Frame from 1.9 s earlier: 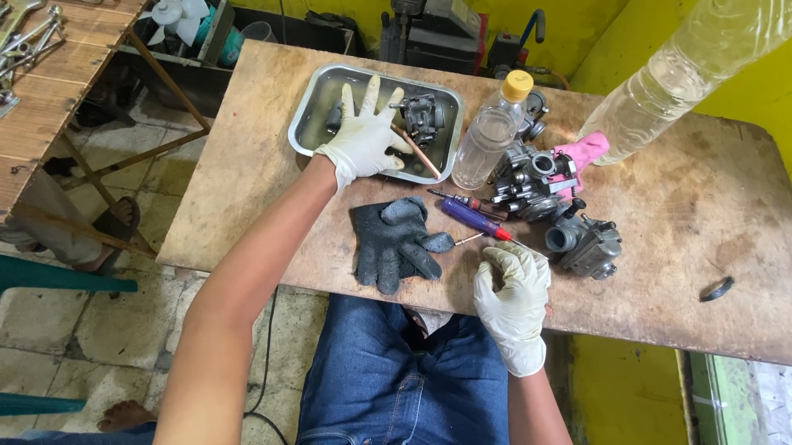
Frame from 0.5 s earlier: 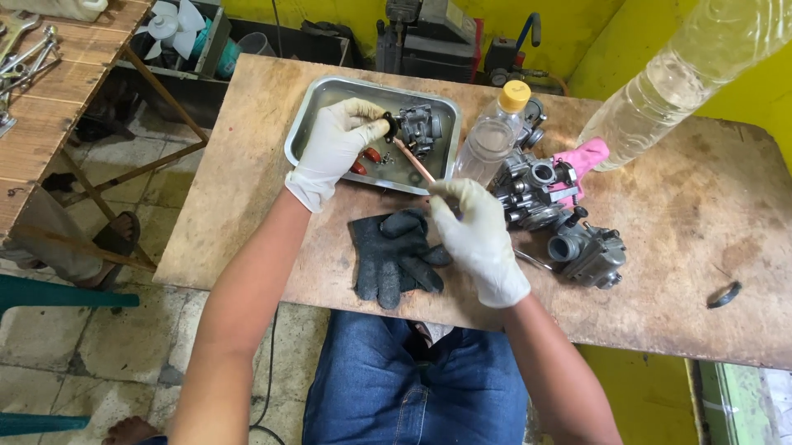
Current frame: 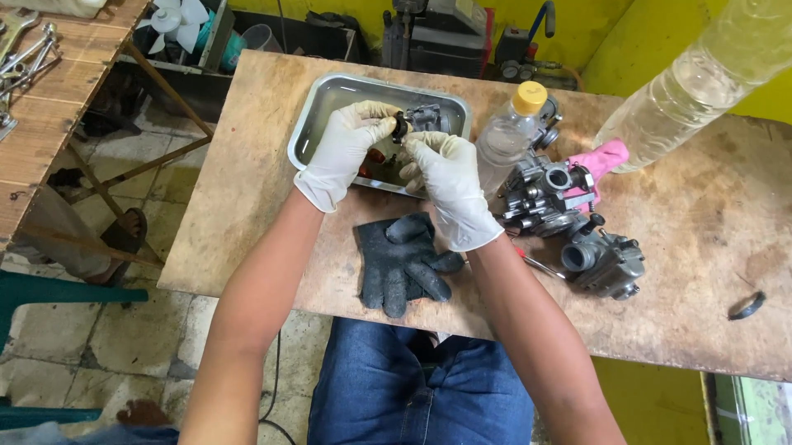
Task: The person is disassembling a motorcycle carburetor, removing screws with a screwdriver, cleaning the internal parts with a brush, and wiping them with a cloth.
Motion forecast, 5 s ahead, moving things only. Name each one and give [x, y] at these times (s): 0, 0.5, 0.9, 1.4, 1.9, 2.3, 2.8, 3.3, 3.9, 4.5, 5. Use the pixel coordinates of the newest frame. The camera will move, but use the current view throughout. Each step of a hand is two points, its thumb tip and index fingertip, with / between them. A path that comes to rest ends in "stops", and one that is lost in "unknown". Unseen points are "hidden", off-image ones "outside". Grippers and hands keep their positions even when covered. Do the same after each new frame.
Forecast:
pink toothbrush: [418, 151] [415, 153] [411, 156] [407, 158] [403, 156] [402, 158] [400, 161] [396, 153] [426, 178] [437, 215] [448, 216]
small black carburetor cap: [400, 126] [408, 129] [405, 135] [402, 134] [396, 129] [409, 146] [407, 198] [406, 248] stops
left hand: [401, 118]/[398, 115] [409, 128]/[404, 119] [405, 129]/[402, 123] [398, 124]/[395, 121] [391, 122]/[387, 119] [410, 144]/[405, 127] [345, 101]/[358, 98] [346, 110]/[355, 103] [348, 109]/[354, 104] [379, 184]/[387, 173] [418, 256]/[424, 235]
right hand: [407, 140]/[403, 143] [401, 142]/[406, 145] [402, 147]/[405, 149] [404, 155]/[405, 151] [405, 147]/[406, 141] [405, 147]/[412, 142] [400, 267]/[397, 244] [419, 175]/[428, 178] [451, 209]/[457, 209] [458, 255]/[458, 232] [466, 257]/[462, 227]

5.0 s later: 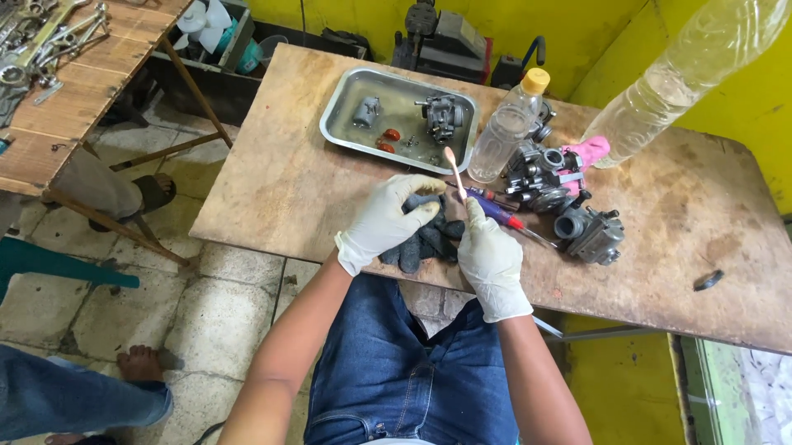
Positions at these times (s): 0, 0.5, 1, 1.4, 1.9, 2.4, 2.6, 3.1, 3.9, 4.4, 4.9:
pink toothbrush: [460, 185] [462, 184] [463, 191] [469, 216] [442, 247] [425, 246] [428, 254] [430, 244] [435, 244] [441, 258] [445, 257]
small black carburetor cap: [420, 218] [421, 218] [419, 222] [410, 224] [404, 217] [404, 219] [406, 219] [403, 217] [403, 217] [408, 220] [409, 228]
left hand: [438, 207]/[445, 188] [433, 233]/[437, 206] [431, 232]/[433, 212] [422, 227]/[429, 221] [413, 233]/[412, 186] [418, 234]/[414, 206] [416, 235]/[412, 207] [422, 235]/[416, 205] [418, 233]/[415, 205] [421, 250]/[416, 205] [420, 250]/[404, 226]
right hand: [471, 228]/[469, 202] [475, 227]/[466, 199] [472, 228]/[475, 208] [478, 256]/[480, 232] [454, 289]/[452, 264] [437, 291]/[431, 263] [441, 302]/[436, 276] [445, 279]/[437, 258] [460, 282]/[448, 257] [461, 299]/[455, 273] [463, 296]/[458, 272]

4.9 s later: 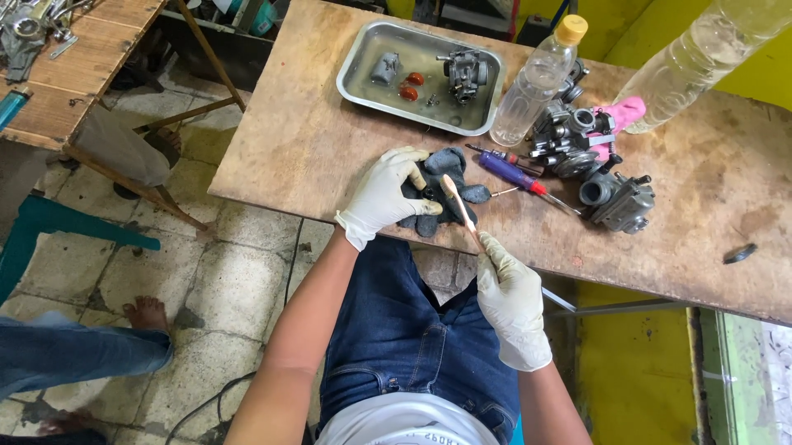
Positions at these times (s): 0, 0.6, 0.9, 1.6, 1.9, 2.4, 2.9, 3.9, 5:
pink toothbrush: [465, 216] [458, 227] [461, 221] [453, 219] [453, 222] [453, 224] [461, 219] [459, 214] [443, 212]
small black carburetor cap: [427, 192] [424, 193] [423, 190] [420, 190] [418, 190] [419, 190] [419, 184] [418, 174] [411, 182]
left hand: [438, 212]/[423, 187] [436, 219]/[427, 184] [438, 217]/[424, 175] [437, 215]/[430, 180] [438, 215]/[430, 179] [438, 215]/[430, 179] [437, 209]/[431, 172] [426, 190]/[420, 157] [419, 191]/[432, 167]
right hand: [481, 259]/[478, 234] [474, 273]/[470, 248] [473, 269]/[470, 244] [468, 260]/[467, 238] [471, 262]/[470, 242] [472, 265]/[468, 243] [480, 261]/[478, 238] [475, 253]/[471, 230] [459, 252]/[451, 228]

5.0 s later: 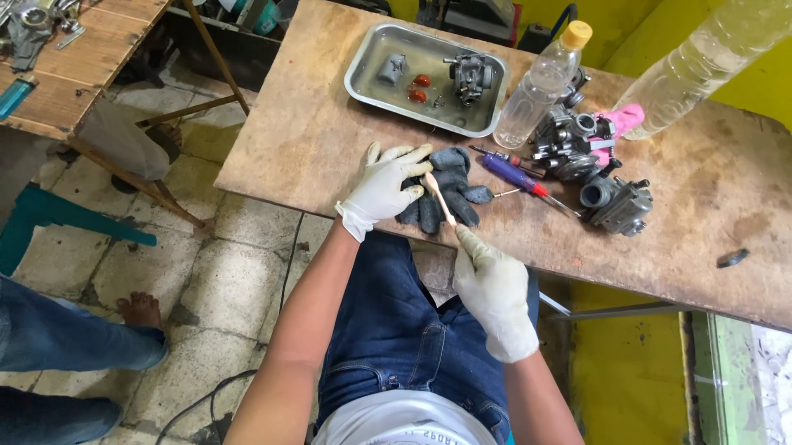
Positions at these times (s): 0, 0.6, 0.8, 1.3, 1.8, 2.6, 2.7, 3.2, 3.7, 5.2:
pink toothbrush: [447, 211] [460, 213] [450, 202] [438, 214] [438, 211] [468, 204] [471, 204] [466, 205] [458, 208] [457, 205]
right hand: [461, 251]/[454, 227] [471, 253]/[468, 230] [458, 241]/[457, 220] [454, 257]/[444, 231] [455, 252]/[445, 229] [487, 239]/[484, 224] [490, 235]/[487, 217] [491, 242]/[484, 216] [472, 244]/[462, 219] [484, 249]/[473, 220]

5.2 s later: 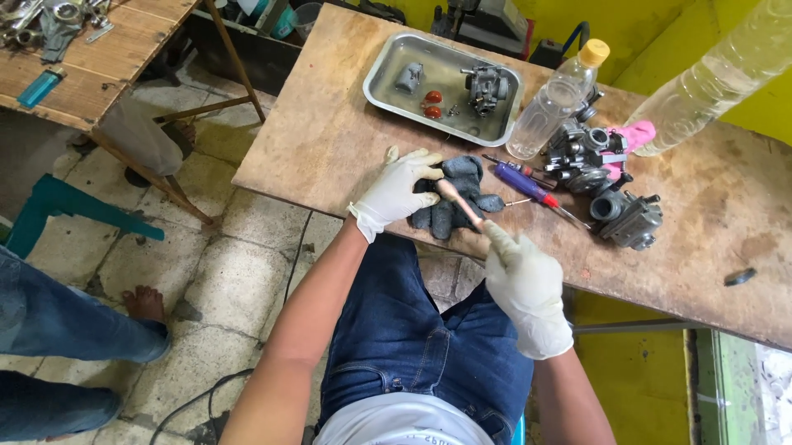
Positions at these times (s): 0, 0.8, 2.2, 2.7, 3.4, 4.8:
pink toothbrush: [469, 211] [463, 212] [471, 196] [485, 199] [475, 192] [455, 180]
left hand: [438, 200]/[445, 176] [441, 201]/[446, 176] [439, 200]/[445, 176] [439, 201]/[443, 178] [441, 193]/[440, 170] [440, 194]/[437, 154]
right hand: [494, 256]/[484, 227] [490, 251]/[477, 220] [505, 222]/[494, 202] [511, 234]/[503, 209] [488, 220]/[492, 201] [459, 170]/[460, 174]

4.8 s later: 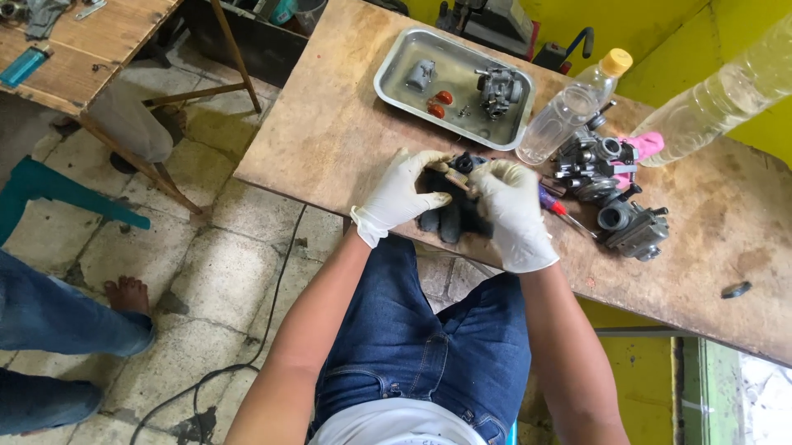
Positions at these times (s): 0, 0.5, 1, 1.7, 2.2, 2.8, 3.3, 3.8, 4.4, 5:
pink toothbrush: [464, 184] [493, 204] stops
pink cloth: [642, 147] [642, 147] [642, 147] [642, 147] [642, 147] [642, 147] [642, 147] [634, 144] [755, 153] [540, 152]
small thin sealing ring: [485, 132] hidden hidden hidden [486, 119] [484, 114] [490, 97] [493, 100] [506, 103] hidden
left hand: [450, 198]/[449, 158] [451, 201]/[451, 161] [450, 200]/[451, 162] [449, 193]/[449, 161] [435, 135]/[437, 114] [466, 97]/[465, 71] [491, 96]/[496, 84] [490, 102]/[499, 91] [504, 107]/[511, 93] [552, 135]/[551, 116]
right hand: [472, 175]/[472, 179] [490, 128]/[487, 126] [487, 127]/[480, 127] [487, 128]/[483, 129] [483, 121]/[482, 121] [486, 114]/[486, 112] [550, 146]/[544, 133] [636, 145]/[643, 161] outside [544, 154]/[551, 149]

